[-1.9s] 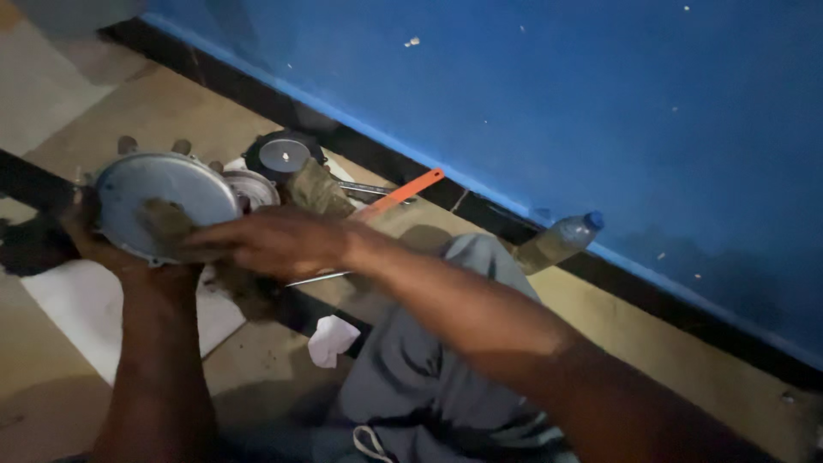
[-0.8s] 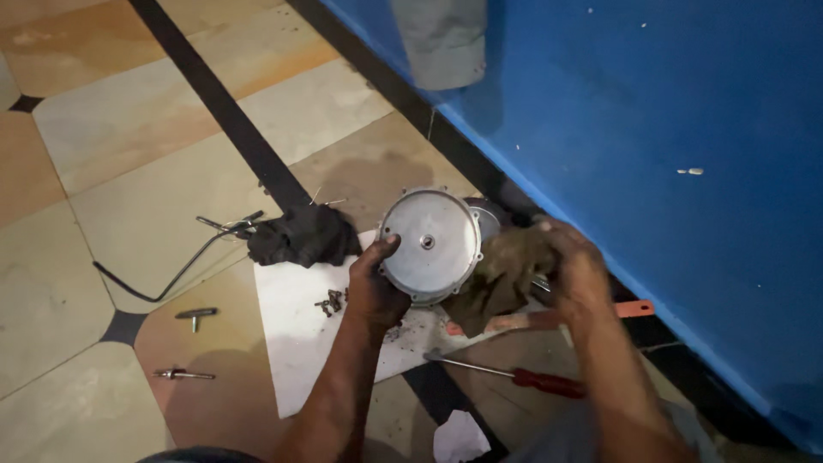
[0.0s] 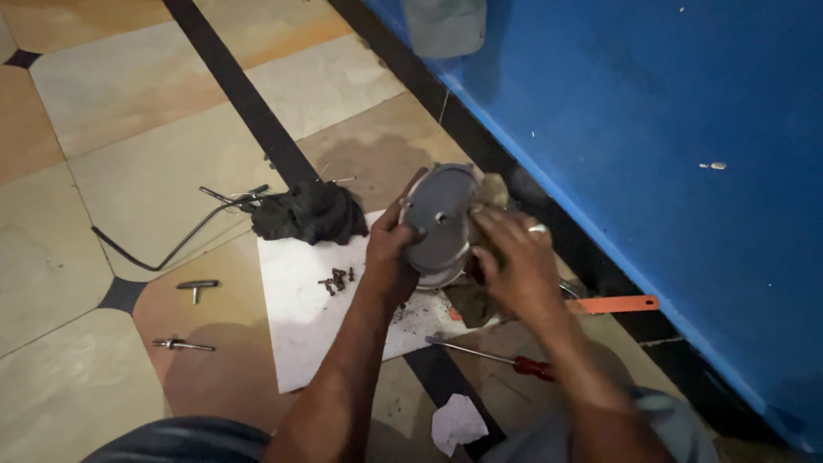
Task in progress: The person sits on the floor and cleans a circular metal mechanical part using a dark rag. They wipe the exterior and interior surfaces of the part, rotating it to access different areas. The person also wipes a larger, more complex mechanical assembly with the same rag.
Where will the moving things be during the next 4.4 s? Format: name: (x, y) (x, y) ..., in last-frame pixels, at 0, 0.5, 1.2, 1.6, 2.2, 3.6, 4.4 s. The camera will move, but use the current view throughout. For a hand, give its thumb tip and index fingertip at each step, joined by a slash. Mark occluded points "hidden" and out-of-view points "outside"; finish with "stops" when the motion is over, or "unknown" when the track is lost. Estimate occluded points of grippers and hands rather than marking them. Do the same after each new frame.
round metal cover plate: (440, 221) (399, 199) (454, 210) (485, 243) (452, 233) (464, 243) (495, 273)
olive-brown rag: (476, 277) (426, 270) (470, 280) (419, 265) (463, 296) (453, 302) (418, 269)
left hand: (414, 232)/(422, 184) (374, 217)/(373, 167) (424, 228)/(427, 169) (485, 258)/(486, 219) (439, 225)/(459, 180) (447, 234)/(467, 197) (503, 290)/(506, 223)
right hand: (480, 250)/(482, 217) (431, 296)/(431, 277) (524, 234)/(523, 226) (518, 222)/(506, 214) (492, 250)/(486, 229) (473, 263)/(473, 251) (536, 224)/(533, 214)

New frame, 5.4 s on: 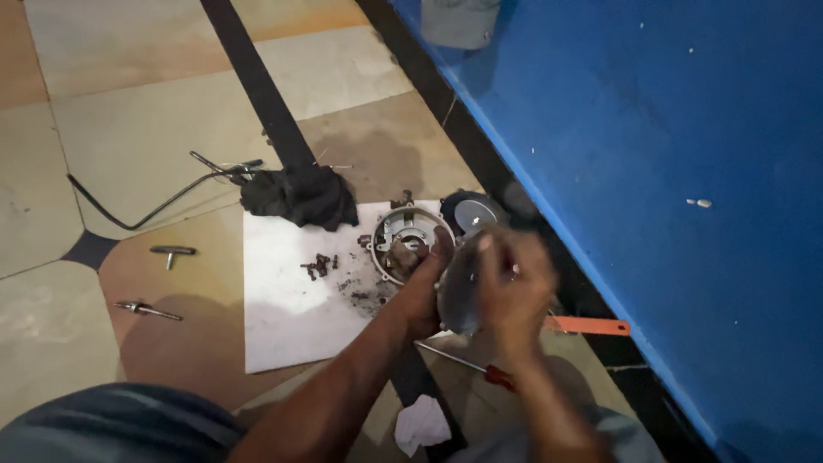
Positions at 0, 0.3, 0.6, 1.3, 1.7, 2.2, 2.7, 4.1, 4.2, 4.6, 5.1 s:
left hand: (435, 234)/(484, 249) (436, 231)/(487, 244) (443, 236)/(489, 255) (429, 233)/(482, 252) (436, 231)/(483, 243) (436, 231)/(485, 250) (448, 234)/(492, 249) (442, 225)/(493, 261) (447, 223)/(492, 256) (454, 221)/(492, 253) (449, 216)/(489, 247)
right hand: (490, 234)/(492, 223) (488, 233)/(493, 223) (486, 239)/(491, 236) (489, 229)/(494, 228) (484, 231)/(491, 230) (494, 225)/(499, 224) (494, 237)/(498, 237) (446, 266)/(449, 254) (451, 258)/(454, 250) (429, 289)/(429, 277) (461, 247)/(462, 238)

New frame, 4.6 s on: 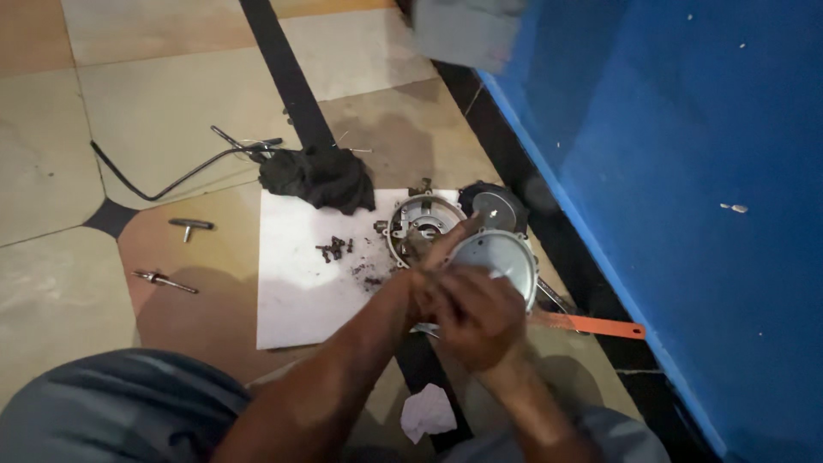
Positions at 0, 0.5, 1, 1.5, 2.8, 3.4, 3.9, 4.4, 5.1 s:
round metal cover plate: (492, 270) (470, 275) (479, 280) (472, 279) (483, 269) (497, 256) (472, 271) stops
left hand: (479, 211)/(514, 247) (473, 206)/(512, 240) (475, 217)/(514, 247) (472, 213)/(515, 251) (462, 204)/(517, 228) (462, 209)/(513, 231) (455, 217)/(499, 235) (458, 221)/(502, 246) (471, 212)/(511, 240)
right hand: (451, 277)/(452, 265) (487, 238)/(489, 228) (489, 233)/(498, 229) (476, 248)/(482, 244) (508, 233)/(513, 216) (470, 253)/(472, 241) (489, 232)/(488, 221) (505, 221)/(504, 216) (499, 223)/(503, 214)

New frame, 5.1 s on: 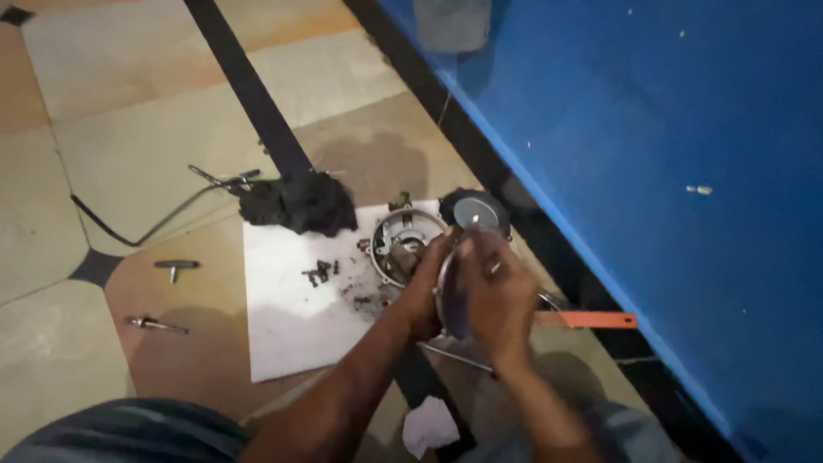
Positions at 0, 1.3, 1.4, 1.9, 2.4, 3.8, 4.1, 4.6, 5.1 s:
round metal cover plate: (460, 283) (469, 284) (462, 289) (476, 274) (469, 269) (472, 270) (475, 270) (463, 286) (459, 292)
left hand: (446, 227)/(489, 249) (451, 251)/(492, 259) (452, 248)/(492, 251) (432, 237)/(486, 249) (421, 225)/(478, 238) (425, 224)/(481, 245) (422, 224)/(483, 249) (434, 227)/(485, 243) (425, 234)/(478, 253)
right hand: (469, 236)/(474, 226) (496, 234)/(501, 219) (480, 243)/(485, 228) (476, 247)/(474, 245) (504, 217)/(510, 205) (454, 251)/(457, 235) (442, 262)/(443, 243) (453, 263)/(446, 255) (456, 254)/(447, 247)

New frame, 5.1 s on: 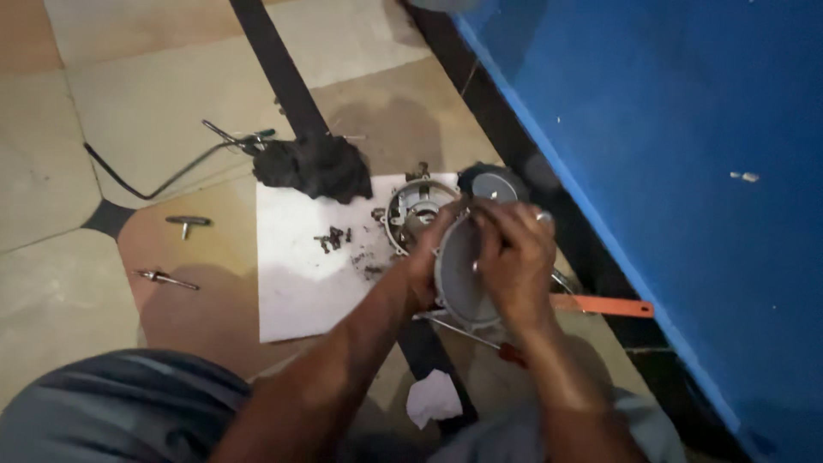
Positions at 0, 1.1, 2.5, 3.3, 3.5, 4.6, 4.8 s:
right hand: (474, 228)/(464, 219) (476, 232)/(466, 220) (512, 209)/(514, 202) (498, 212)/(501, 204) (487, 223)/(492, 213) (489, 212)/(490, 211) (473, 231)/(476, 223)

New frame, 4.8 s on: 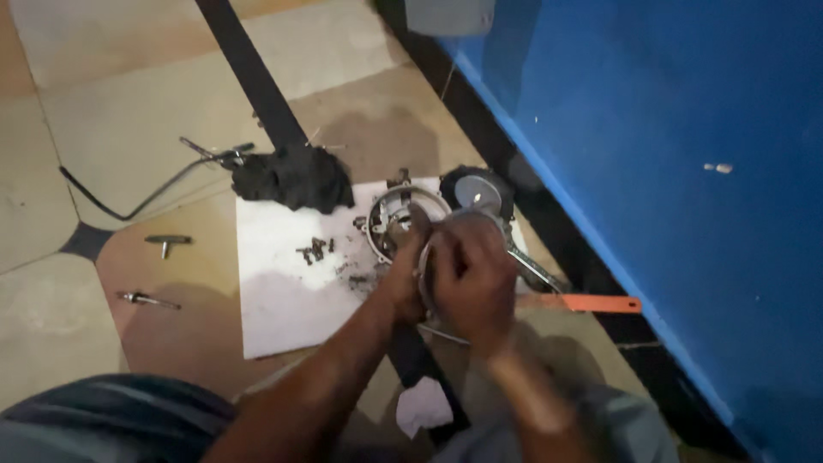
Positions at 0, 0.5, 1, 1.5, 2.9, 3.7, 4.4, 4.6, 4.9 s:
round metal cover plate: (460, 260) (464, 255) (476, 246) (451, 259) (469, 272) (459, 271) (454, 262) (461, 240) (461, 244)
left hand: (411, 214)/(469, 230) (413, 206)/(474, 225) (412, 207)/(484, 237) (391, 204)/(458, 218) (444, 248)/(476, 268) (404, 230)/(471, 259) (413, 221)/(465, 245) (402, 211)/(464, 231) (398, 207)/(466, 227)
right hand: (448, 235)/(452, 227) (447, 234)/(450, 226) (517, 212)/(524, 207) (490, 222)/(494, 218) (495, 207)/(499, 202) (467, 223)/(467, 213) (462, 229)/(460, 222) (432, 252)/(433, 241) (447, 250)/(445, 242)

